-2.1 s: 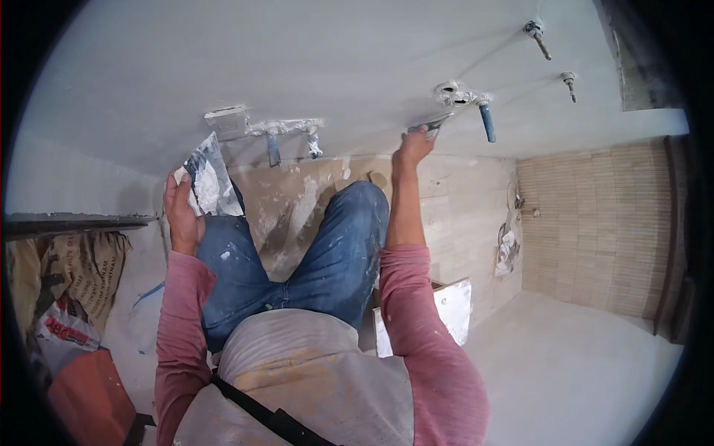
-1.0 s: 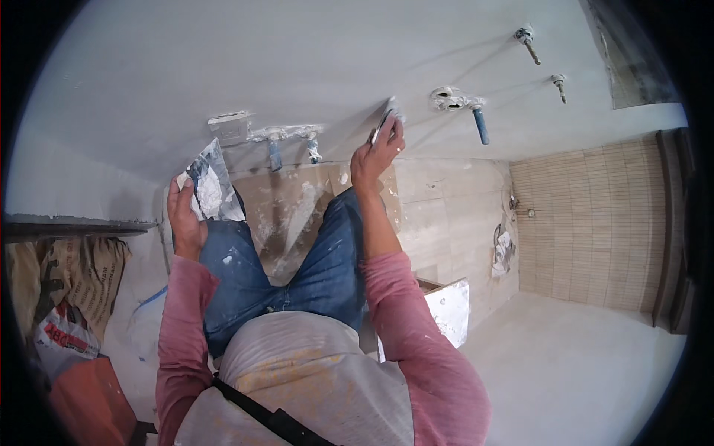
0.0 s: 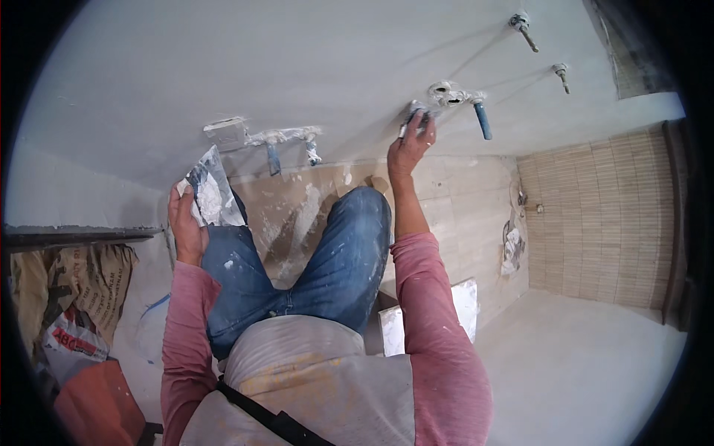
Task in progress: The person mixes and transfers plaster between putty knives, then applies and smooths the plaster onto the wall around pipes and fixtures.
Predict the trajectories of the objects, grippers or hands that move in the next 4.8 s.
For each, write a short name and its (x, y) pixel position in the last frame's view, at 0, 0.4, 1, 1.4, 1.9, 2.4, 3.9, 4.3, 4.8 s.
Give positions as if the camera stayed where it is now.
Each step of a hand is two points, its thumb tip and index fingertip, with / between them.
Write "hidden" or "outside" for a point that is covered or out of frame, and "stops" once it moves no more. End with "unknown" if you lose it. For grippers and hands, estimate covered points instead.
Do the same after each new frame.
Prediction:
wide plaster-covered putty knife: (209, 192) (208, 193) (211, 195) (264, 190) (257, 201) (267, 204) (204, 194) stops
smaller steel putty knife: (418, 117) (431, 143) (389, 100) (349, 177) (340, 183) (367, 189) (430, 120) (426, 105) (405, 123)
left hand: (189, 188)/(194, 178) (187, 189)/(191, 179) (190, 189)/(194, 178) (237, 187)/(242, 177) (228, 186)/(237, 170) (239, 179)/(251, 166) (186, 189)/(190, 180) stops
right hand: (410, 136)/(420, 112) (419, 149)/(435, 136) (374, 103)/(395, 96) (350, 201)/(347, 175) (353, 194)/(348, 169) (379, 193)/(373, 179) (425, 130)/(439, 119) (402, 115)/(434, 105) (388, 135)/(417, 120)

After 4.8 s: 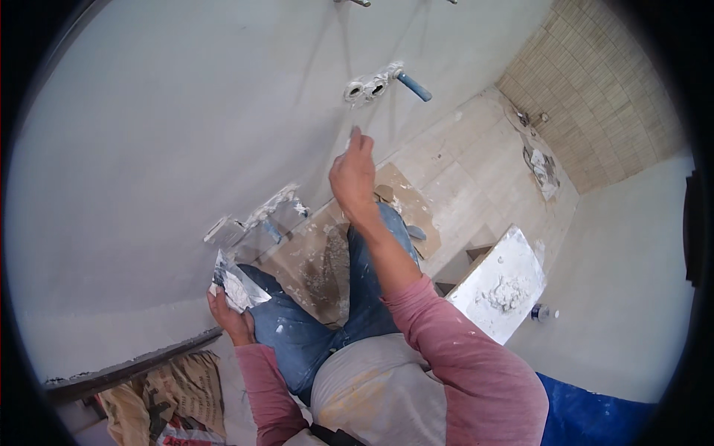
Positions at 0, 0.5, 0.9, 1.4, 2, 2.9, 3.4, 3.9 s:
smaller steel putty knife: (354, 136) (357, 115) (324, 143) (362, 115) (334, 144) (325, 136) (331, 119) (365, 132)
right hand: (347, 155)/(361, 127) (349, 138)/(365, 110) (323, 171)/(334, 137) (354, 140)/(368, 111) (332, 165)/(343, 133) (325, 166)/(335, 131) (323, 150)/(335, 117) (360, 149)/(373, 122)

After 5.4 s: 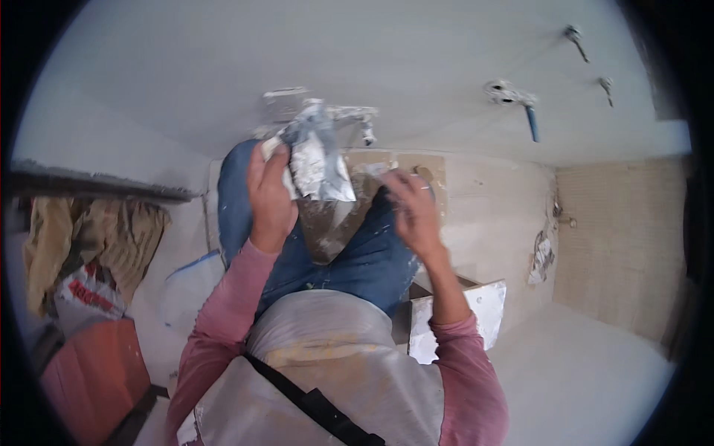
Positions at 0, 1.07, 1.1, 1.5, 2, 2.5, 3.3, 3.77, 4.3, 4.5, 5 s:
wide plaster-covered putty knife: (312, 158) (333, 157) (335, 157) (330, 168) (325, 175) (329, 185) (314, 181) (310, 166) (314, 166) (309, 165) (321, 178)
smaller steel putty knife: (383, 173) (373, 176) (376, 177) (377, 182) (365, 188) (372, 193) (383, 179) (360, 184) (364, 187) (366, 181) (373, 164)
left hand: (281, 149)/(288, 137) (314, 146)/(320, 140) (316, 145)/(322, 139) (311, 156)/(316, 145) (306, 161)/(312, 152) (306, 166)/(311, 155) (292, 168)/(301, 155) (275, 164)/(278, 153) (291, 157)/(299, 145) (286, 157)/(291, 146) (294, 161)/(300, 152)
right hand: (400, 206)/(382, 176) (385, 214)/(359, 193) (386, 213)/(360, 192) (393, 213)/(366, 198) (390, 213)/(364, 204) (404, 205)/(374, 198) (399, 174)/(391, 170) (380, 213)/(367, 177) (390, 225)/(358, 206) (402, 211)/(371, 191) (399, 194)/(368, 178)

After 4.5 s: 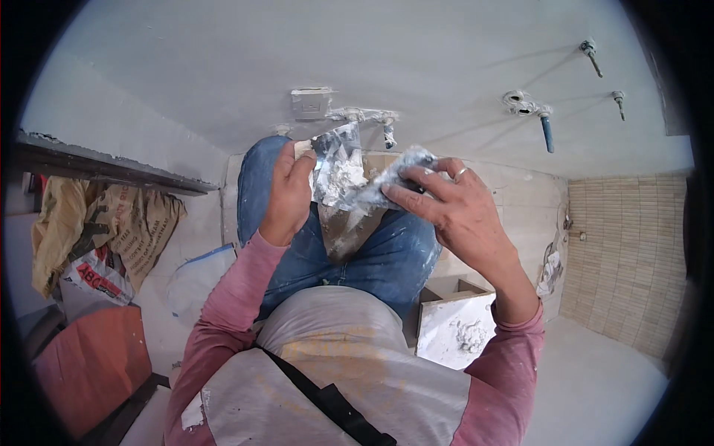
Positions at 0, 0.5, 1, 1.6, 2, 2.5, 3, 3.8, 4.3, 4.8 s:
wide plaster-covered putty knife: (335, 163) (346, 176) (350, 146) (338, 157) (306, 129) (350, 177) (363, 192) stops
smaller steel putty knife: (390, 181) (399, 165) (369, 174) (387, 173) (435, 158) (499, 342) (456, 337) (454, 341) (466, 349) (472, 358)
left hand: (313, 154)/(318, 144) (321, 158)/(326, 149) (330, 145)/(334, 137) (308, 154)/(312, 144) (277, 122)/(286, 112) (335, 159)/(341, 151) (353, 175)/(359, 169) stops
right hand: (423, 212)/(395, 191) (421, 196)/(393, 179) (397, 206)/(363, 194) (394, 184)/(387, 154) (443, 182)/(439, 159) (503, 347)/(505, 339) (453, 341)/(461, 334) (454, 347)/(459, 340) (458, 358)/(468, 349) (465, 359)/(474, 356)

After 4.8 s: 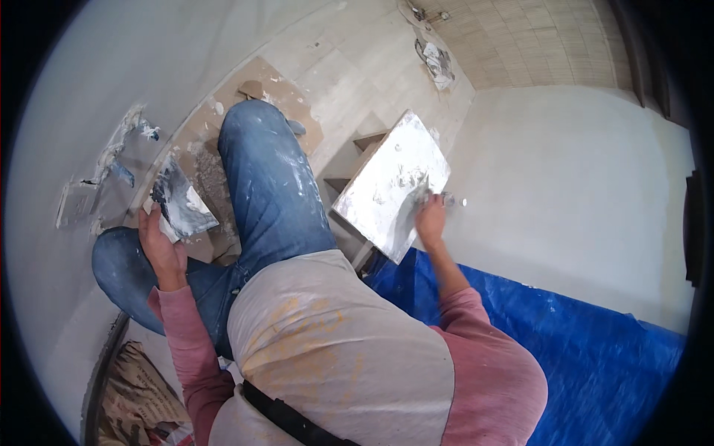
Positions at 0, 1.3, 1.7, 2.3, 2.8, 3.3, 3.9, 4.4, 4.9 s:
smaller steel putty knife: (425, 197) (428, 186) (427, 198) (426, 177) (433, 175) (445, 176) (422, 186) (408, 178) (420, 147)
right hand: (420, 205)/(426, 194) (426, 198)/(430, 188) (424, 203)/(425, 193) (428, 189)/(430, 182) (435, 181)/(436, 178) (445, 174)/(446, 174) (429, 184)/(427, 176) (417, 182)/(413, 170) (425, 151)/(424, 141)

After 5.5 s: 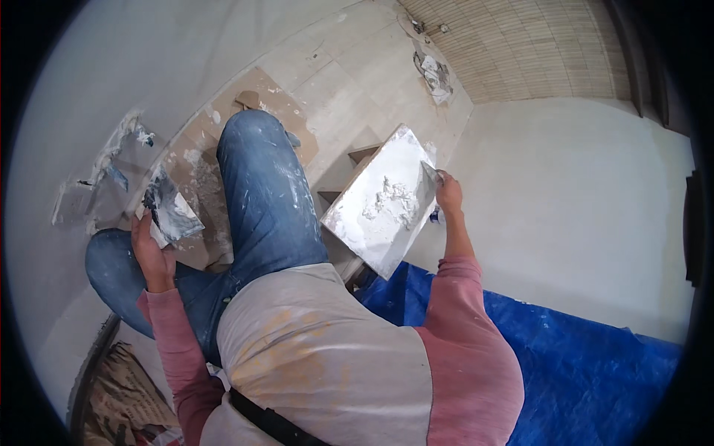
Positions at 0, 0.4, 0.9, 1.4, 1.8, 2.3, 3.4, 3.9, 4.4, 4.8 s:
smaller steel putty knife: (432, 175) (432, 198) (412, 226) (424, 191) (401, 214) (403, 211) (425, 176) (439, 215) (421, 202) (420, 183)
right hand: (440, 181)/(437, 172) (434, 201)/(433, 201) (424, 210)/(419, 215) (426, 184)/(430, 187) (408, 220)/(402, 210) (419, 214)/(411, 205) (434, 191)/(425, 180) (437, 206)/(439, 207) (428, 186)/(424, 188) (434, 171)/(430, 170)

